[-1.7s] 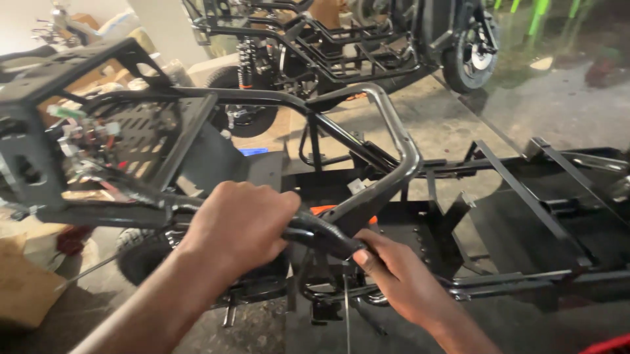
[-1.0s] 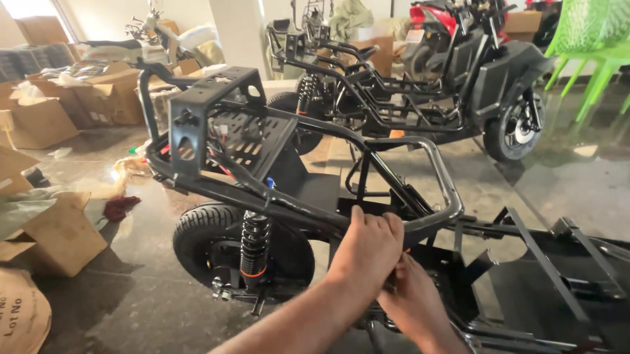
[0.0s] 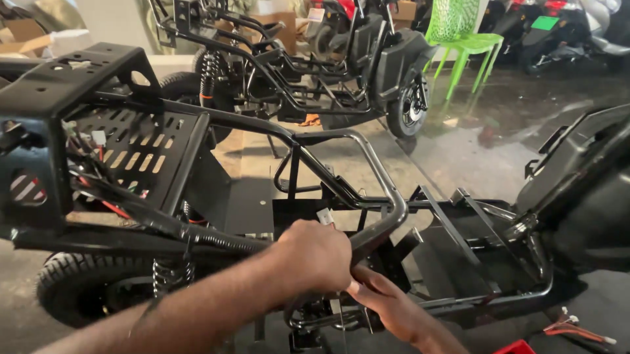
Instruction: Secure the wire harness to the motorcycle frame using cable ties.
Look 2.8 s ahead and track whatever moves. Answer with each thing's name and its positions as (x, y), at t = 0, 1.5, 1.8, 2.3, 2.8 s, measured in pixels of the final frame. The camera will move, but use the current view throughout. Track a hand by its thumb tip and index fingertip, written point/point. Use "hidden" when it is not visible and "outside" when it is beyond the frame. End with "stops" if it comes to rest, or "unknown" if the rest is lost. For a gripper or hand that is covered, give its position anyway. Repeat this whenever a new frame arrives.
black corrugated wire harness: (251, 247) (336, 263) (326, 261) (327, 263) (298, 251)
left hand: (353, 291)/(322, 267) (354, 266)/(292, 250) (320, 286)/(332, 222) (310, 245)/(311, 242) (269, 281)/(277, 224)
right hand: (355, 285)/(344, 272) (373, 307)/(372, 290) (367, 301)/(362, 283) (370, 304)/(366, 291) (369, 300)/(365, 286)

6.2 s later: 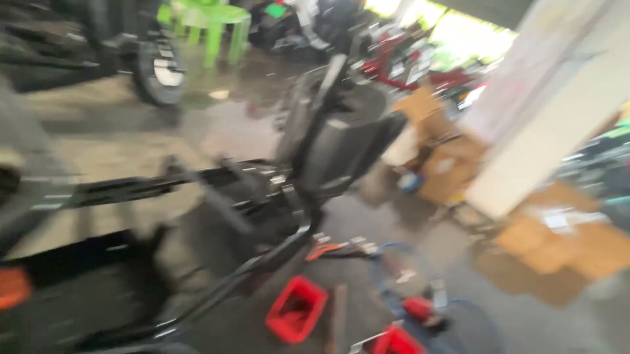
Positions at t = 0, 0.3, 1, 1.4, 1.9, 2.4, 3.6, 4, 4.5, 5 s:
black corrugated wire harness: hidden (75, 345) (203, 325) (208, 324) (239, 304) (231, 281) (255, 294) (263, 292) (249, 294) (253, 294)

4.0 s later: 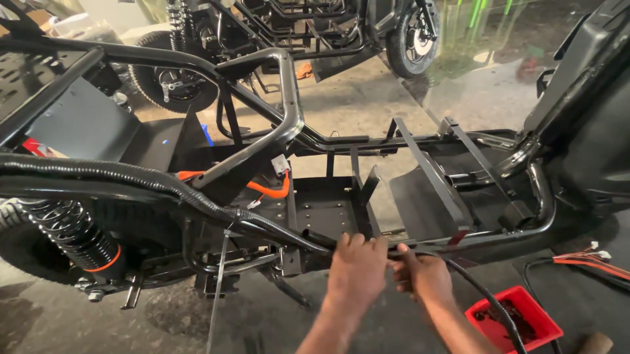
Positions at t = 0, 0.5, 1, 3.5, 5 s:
black corrugated wire harness: (392, 254) (382, 251) (384, 252) (371, 247) (371, 235)
black cable tie: hidden hidden (389, 272) hidden (382, 257)
left hand: (379, 258)/(377, 250) (382, 344)/(370, 329) (392, 289)/(404, 283) unknown
right hand: (404, 245)/(400, 272) (409, 242)/(406, 268) (410, 243)/(408, 271) (396, 240)/(370, 244) (389, 233)/(381, 257)

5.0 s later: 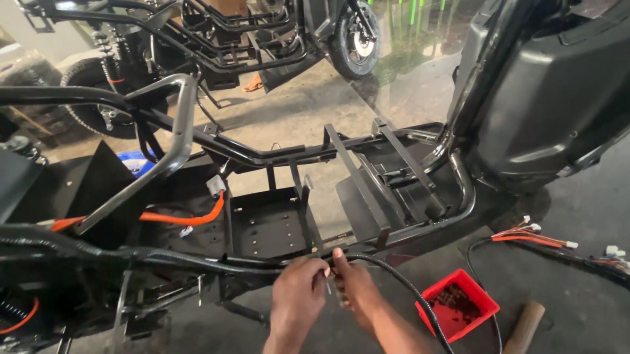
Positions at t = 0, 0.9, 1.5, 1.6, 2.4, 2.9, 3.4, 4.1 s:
black corrugated wire harness: (315, 260) (260, 270) (262, 269) (263, 269) (268, 266) (268, 265) (276, 266) (283, 265)
black cable tie: (328, 282) (297, 263) (304, 263) (306, 264) (307, 261) (310, 262) (310, 262) (303, 262)
left hand: (319, 277)/(326, 272) (297, 270)/(301, 276) (303, 270)/(305, 268) (306, 269)/(306, 266) (309, 271)/(308, 270) (309, 272)/(308, 273) (310, 280)/(306, 278) (309, 279)/(305, 277)
right hand: (340, 251)/(334, 278) (315, 281)/(314, 290) (319, 285)/(315, 292) (318, 285)/(317, 290) (320, 284)/(324, 284) (321, 281)/(326, 284) (323, 280)/(319, 282) (320, 288)/(319, 297)

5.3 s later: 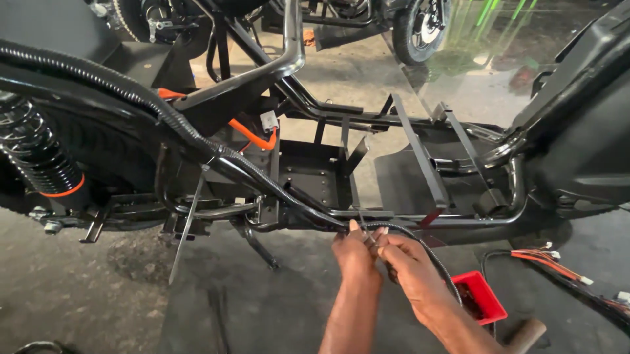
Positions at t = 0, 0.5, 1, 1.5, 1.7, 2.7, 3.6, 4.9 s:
black corrugated wire harness: (340, 223) (338, 227) (340, 230) (343, 229) (348, 229) (360, 229) (358, 226) (346, 230)
black cable tie: (366, 232) (367, 245) (360, 236) (365, 251) (368, 248) (371, 233) (368, 236) (356, 242)
left hand: (358, 232)/(357, 226) (348, 226)/(341, 228) (351, 231)/(344, 227) (355, 231)/(352, 241) (352, 254)/(350, 263) (358, 238)/(356, 223) (354, 225)/(352, 220) (336, 224)/(343, 222)
right hand: (383, 252)/(381, 262) (381, 260)/(381, 268) (393, 251)/(386, 265) (360, 239)/(362, 246) (363, 240)/(363, 246) (364, 243)/(364, 247) (366, 245)/(362, 254) (356, 237)/(363, 255)

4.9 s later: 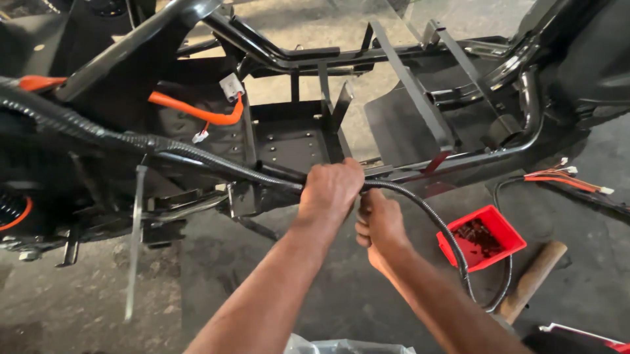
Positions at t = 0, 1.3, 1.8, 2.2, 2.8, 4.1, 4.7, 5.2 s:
black corrugated wire harness: (349, 184) (358, 187) (365, 187) (365, 188) (383, 182) (386, 168) (382, 169) (342, 174)
black cable tie: (362, 197) (379, 224) (379, 224) (379, 224) (379, 224) (379, 224) hidden hidden
left hand: (338, 178)/(345, 176) (360, 205)/(341, 189) (353, 209)/(339, 193) (368, 202)/(341, 189) (391, 189)/(365, 179) (374, 174)/(361, 166) (376, 174)/(358, 175) (424, 164)/(391, 163)
right hand: (361, 191)/(372, 210) (396, 174)/(392, 188) (396, 176)/(392, 194) (391, 214)/(398, 225) (474, 220)/(475, 226) (533, 166)/(571, 119) (495, 143)/(506, 148) (491, 141)/(501, 147)

